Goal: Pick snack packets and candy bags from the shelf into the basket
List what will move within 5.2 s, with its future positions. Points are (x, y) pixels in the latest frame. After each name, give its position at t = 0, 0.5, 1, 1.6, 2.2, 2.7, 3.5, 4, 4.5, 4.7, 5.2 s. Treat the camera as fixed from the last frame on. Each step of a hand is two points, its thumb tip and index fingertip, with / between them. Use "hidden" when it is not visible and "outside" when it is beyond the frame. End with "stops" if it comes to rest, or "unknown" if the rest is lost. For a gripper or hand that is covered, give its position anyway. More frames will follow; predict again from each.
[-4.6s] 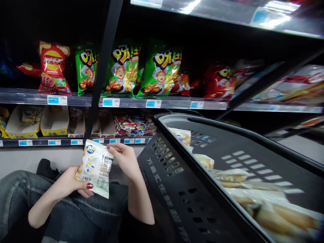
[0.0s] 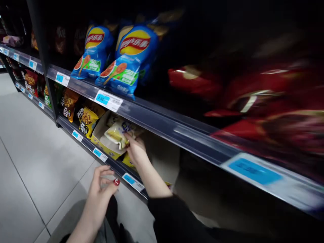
pale yellow snack packet: (117, 135) outside hidden hidden outside hidden hidden hidden hidden hidden hidden

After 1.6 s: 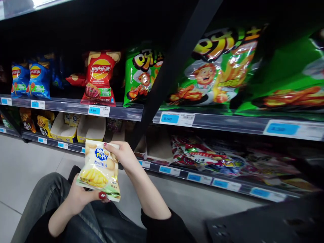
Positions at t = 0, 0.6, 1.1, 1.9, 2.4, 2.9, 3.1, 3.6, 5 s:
pale yellow snack packet: (100, 170) (100, 170) (104, 163) (104, 165) (109, 169) (104, 172) (111, 178) (113, 175) (108, 167)
left hand: (109, 191)/(106, 189) (108, 190)/(106, 188) (107, 187)/(107, 186) (108, 190)/(108, 188) (92, 186)/(96, 187) (96, 177)/(111, 179) (91, 197)/(102, 186) (111, 189)/(111, 187) (105, 185)/(101, 192)
right hand: (102, 144)/(104, 150) (101, 146)/(103, 151) (111, 143)/(115, 153) (111, 142)/(112, 148) (125, 154)/(112, 142) (108, 155)/(109, 158) (110, 153)/(111, 158) (116, 157)/(114, 156) (120, 152)/(123, 156)

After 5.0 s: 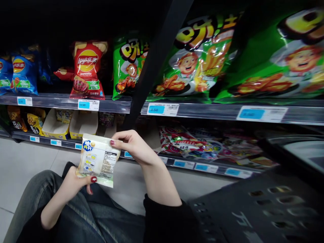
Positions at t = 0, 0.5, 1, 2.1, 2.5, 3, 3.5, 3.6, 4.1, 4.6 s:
left hand: (96, 177)/(93, 184) (98, 180)/(97, 182) (99, 183)/(96, 186) (100, 182)/(97, 187) (100, 182)/(96, 188) (100, 182)/(94, 191) (100, 182)/(95, 191) (101, 183)/(96, 190) (100, 183)/(97, 188) (98, 177)/(97, 175)

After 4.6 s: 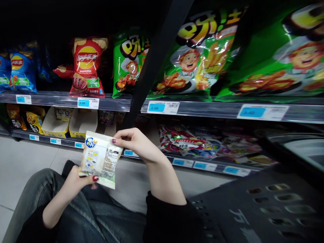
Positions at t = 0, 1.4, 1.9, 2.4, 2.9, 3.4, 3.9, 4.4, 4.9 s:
pale yellow snack packet: (100, 159) (102, 144) (109, 140) (106, 142) (103, 144) (93, 175) (106, 179) (102, 187) (101, 186)
pale yellow snack packet: (63, 114) (63, 114) (63, 118) (63, 123) (83, 149) (86, 154) (94, 158) (99, 155) (99, 156)
left hand: (98, 175)/(96, 174) (67, 125)/(66, 123) unknown
right hand: (111, 142)/(113, 146) (101, 140)/(101, 141) (108, 136)/(107, 139) (104, 135)/(105, 135) (95, 138)/(95, 133) (101, 136)/(98, 133) (98, 139)/(102, 143) (103, 138)/(107, 143) (106, 141)/(108, 145)

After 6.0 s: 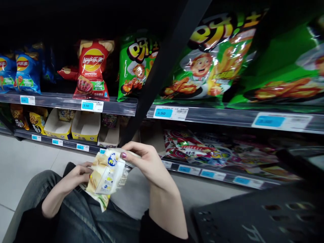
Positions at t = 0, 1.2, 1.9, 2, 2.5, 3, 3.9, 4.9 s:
pale yellow snack packet: (98, 192) (107, 201) (108, 203) (108, 203) (102, 197) (98, 165) (113, 207) (99, 164)
pale yellow snack packet: (110, 172) (113, 169) (110, 171) (111, 170) (115, 170) (104, 176) (113, 174) (116, 181)
left hand: (93, 176)/(94, 176) (103, 185)/(107, 174) (103, 185)/(107, 176) (103, 184)/(106, 176) (103, 180)/(106, 177) (99, 172)/(104, 172) (107, 190)/(111, 184) (89, 189)/(102, 172)
right hand: (118, 152)/(118, 155) (117, 153)/(120, 156) (114, 149)/(117, 152) (115, 149)/(118, 152) (117, 158)/(115, 153) (110, 164)/(105, 164) (114, 149)/(117, 152) (115, 159)/(119, 167)

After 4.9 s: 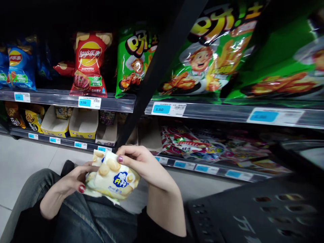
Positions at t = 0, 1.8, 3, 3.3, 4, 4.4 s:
pale yellow snack packet: (97, 162) (90, 132) (97, 181) (99, 183) (103, 188) (101, 186)
pale yellow snack packet: (114, 178) (99, 149) (95, 139) (96, 150) (101, 184) (101, 182)
pale yellow snack packet: hidden hidden (96, 160) (104, 158) (106, 162) (106, 162)
right hand: (113, 156)/(117, 164) (99, 142)/(103, 137) (102, 144)/(102, 141) (111, 137)/(111, 143) (114, 141)/(116, 145) (118, 145)/(120, 149)

